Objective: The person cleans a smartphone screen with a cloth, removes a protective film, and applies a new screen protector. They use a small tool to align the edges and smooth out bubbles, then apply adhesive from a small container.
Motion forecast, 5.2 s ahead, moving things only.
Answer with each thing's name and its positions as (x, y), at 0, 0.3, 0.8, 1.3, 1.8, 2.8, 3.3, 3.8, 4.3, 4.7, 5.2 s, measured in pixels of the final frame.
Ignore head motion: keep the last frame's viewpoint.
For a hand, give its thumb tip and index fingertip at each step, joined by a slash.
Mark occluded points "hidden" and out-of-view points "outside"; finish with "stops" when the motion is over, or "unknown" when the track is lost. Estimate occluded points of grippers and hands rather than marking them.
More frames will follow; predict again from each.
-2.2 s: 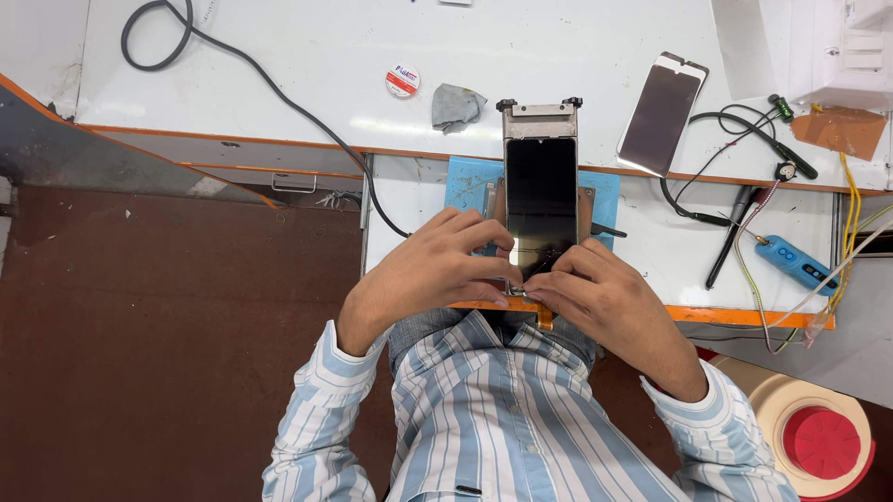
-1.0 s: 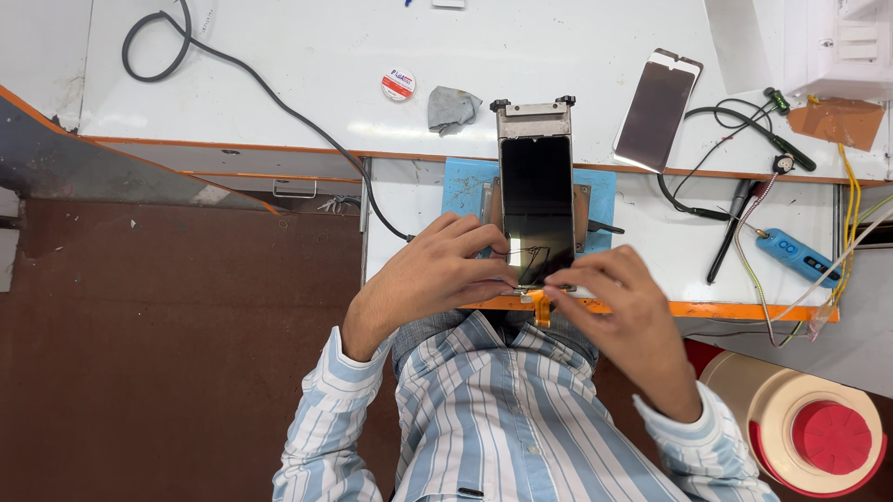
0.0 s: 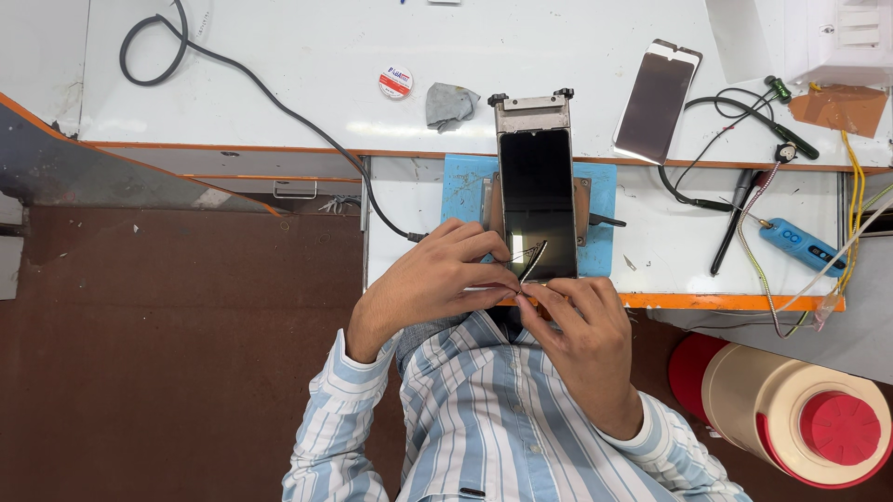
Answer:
thin white strip: (533, 262) (533, 262) (532, 264) (533, 267) (533, 268) (524, 268) (518, 270) (512, 259) (512, 265) stops
left hand: (508, 309)/(510, 289) (503, 309)/(508, 290) (503, 313)/(508, 290) (506, 320)/(510, 295) (507, 326)/(505, 301) (502, 290)/(501, 264) (495, 255)/(495, 234) (494, 256)/(496, 235) (508, 272)/(516, 236) (503, 279)/(504, 254) (506, 273)/(501, 250)
right hand: (522, 305)/(530, 288) (521, 304)/(530, 290) (524, 303)/(530, 294) (525, 303)/(529, 297) (518, 303)/(525, 299) (526, 304)/(530, 300) (528, 313)/(541, 308) (515, 274)/(522, 251) (519, 270)/(525, 257) (517, 273)/(524, 261) (520, 274)/(525, 270)

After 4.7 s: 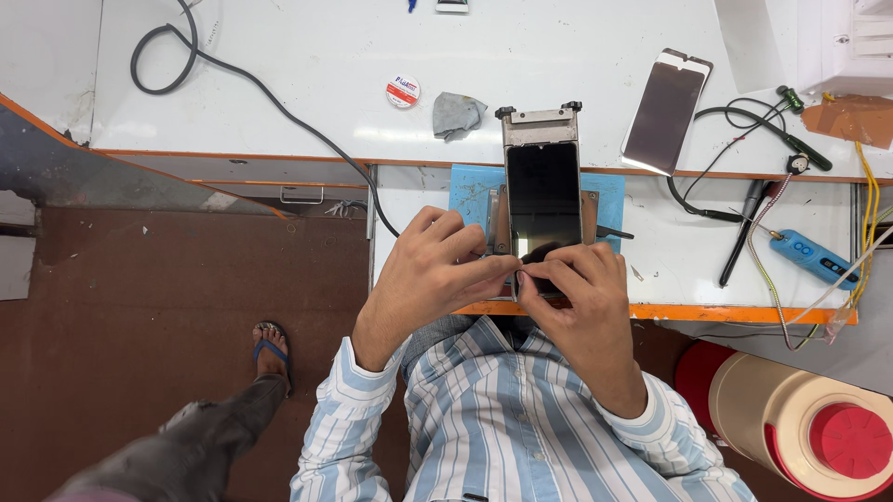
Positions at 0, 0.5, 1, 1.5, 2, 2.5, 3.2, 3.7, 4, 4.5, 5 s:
thin white strip: (516, 278) (514, 279) hidden hidden hidden hidden hidden (551, 294) stops
left hand: (508, 288)/(510, 264) (512, 283)/(507, 260) (483, 236)/(488, 217) (450, 224)/(452, 207) (506, 272)/(517, 254) (468, 272)/(484, 242) (526, 319)/(517, 301) (521, 312)/(513, 296) (521, 306)/(513, 286) (517, 301)/(511, 283) (512, 299)/(510, 280)
right hand: (523, 283)/(530, 271) (526, 284)/(531, 280) (516, 288)/(529, 266) (541, 278)/(548, 262) (532, 278)/(543, 244) (821, 269)/(793, 286) (681, 239)/(683, 232) (579, 308)/(572, 279) (581, 306)/(581, 288) (592, 296)/(593, 280) (586, 310)/(576, 280)

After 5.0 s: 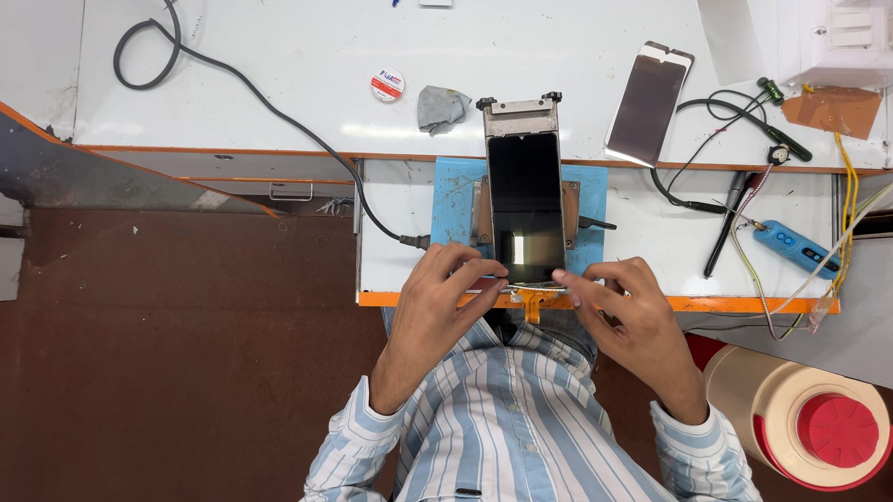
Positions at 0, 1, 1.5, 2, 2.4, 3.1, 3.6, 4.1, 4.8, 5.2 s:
small white and red wire spool: (386, 85) (386, 85) (386, 85) (386, 85) (386, 85) (386, 85) (388, 91) (480, 120) (468, 145) (481, 196)
left hand: (500, 292)/(498, 273) (515, 319)/(514, 293) (502, 320)/(507, 294) (432, 155)/(460, 118) (442, 150)/(488, 117) (432, 116)/(415, 85) (408, 119)/(394, 78) (499, 189)/(487, 120) (488, 221)/(498, 163) (508, 261)/(520, 228)
right hand: (573, 302)/(562, 272) (569, 316)/(542, 289) (607, 299)/(601, 271) (632, 250)/(627, 245) (610, 289)/(609, 255) (666, 275)/(632, 225) (707, 206)/(672, 208) (526, 196)/(531, 86) (596, 188)/(623, 204) (633, 202)/(605, 180)

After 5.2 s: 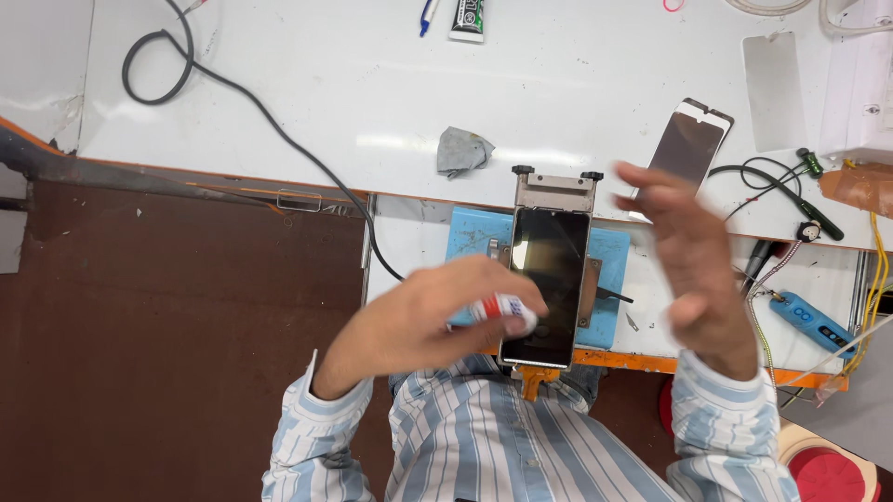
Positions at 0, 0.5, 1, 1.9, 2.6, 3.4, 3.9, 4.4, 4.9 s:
small white and red wire spool: (502, 311) (425, 268) (410, 261) (440, 200) (498, 239) (463, 269) (486, 296) (429, 245) (429, 232)
left hand: (519, 334)/(535, 303) (442, 298)/(453, 270) (446, 285)/(431, 262) (465, 224)/(490, 213) (520, 212)/(541, 195) (484, 240)/(501, 206) (497, 304)/(502, 268) (431, 258)/(409, 219) (435, 264)/(422, 239)
right hand: (656, 290)/(627, 251) (774, 275)/(732, 313) (773, 204)/(736, 247) (693, 100)/(741, 55) (549, 274)/(553, 298) (815, 253)/(799, 301) outside (807, 308)/(763, 309) (702, 213)/(760, 247)

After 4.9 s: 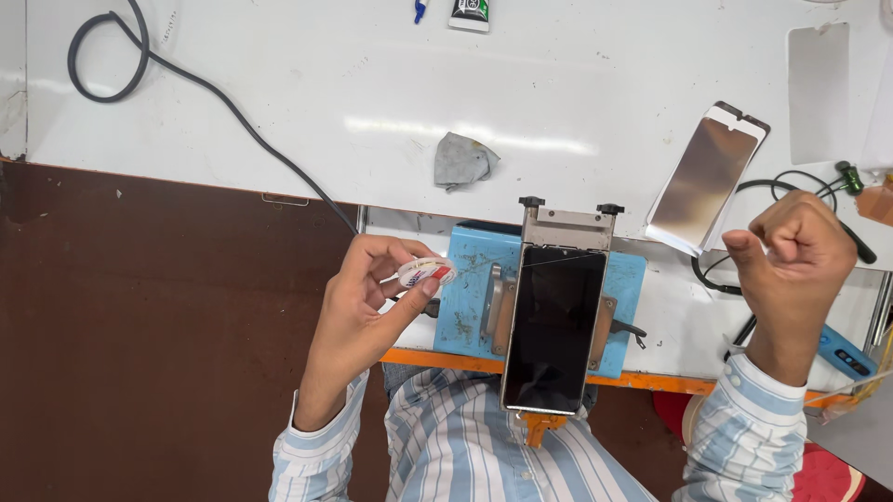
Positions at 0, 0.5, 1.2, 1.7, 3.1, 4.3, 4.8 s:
small white and red wire spool: (424, 272) (405, 283) (395, 287) (391, 283) (395, 297) (458, 310) (440, 312)
left hand: (432, 284)/(418, 257) (410, 289)/(409, 257) (397, 293)/(389, 263) (392, 288)/(382, 259) (396, 304)/(388, 275) (464, 323)/(470, 295) (446, 320)/(452, 293)
right hand: (725, 232)/(784, 267) (774, 211)/(810, 267) (770, 215)/(815, 272) (768, 215)/(813, 275) (756, 215)/(800, 282) (856, 195)/(854, 249) (824, 181)/(838, 243)

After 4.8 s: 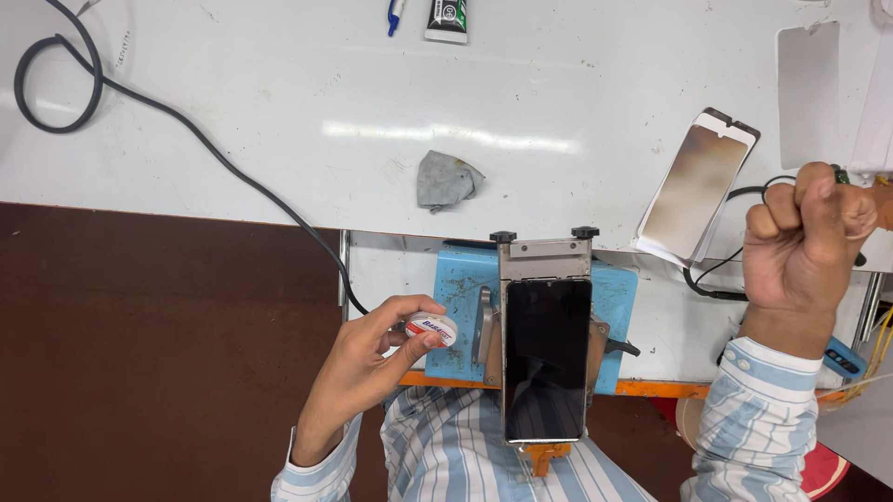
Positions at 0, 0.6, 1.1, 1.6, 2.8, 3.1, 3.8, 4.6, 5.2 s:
small white and red wire spool: (431, 329) (411, 358) (405, 402) (434, 386) (449, 356) (457, 380) (476, 406) (403, 323) (421, 309)
left hand: (437, 338)/(442, 309) (415, 366)/(421, 342) (406, 411)/(421, 391) (436, 400)/(454, 376) (432, 360)/(474, 344) (444, 391)/(476, 365) (470, 415)/(492, 393) (410, 334)/(422, 306) (429, 318)/(442, 291)
right hand: (814, 183)/(828, 243) (758, 161)/(794, 215) (647, 162)/(707, 196) (677, 124)/(741, 169) (787, 118)/(833, 181) (727, 117)/(788, 170) (630, 98)/(716, 133) (594, 156)/(672, 172) (620, 181)/(617, 205)

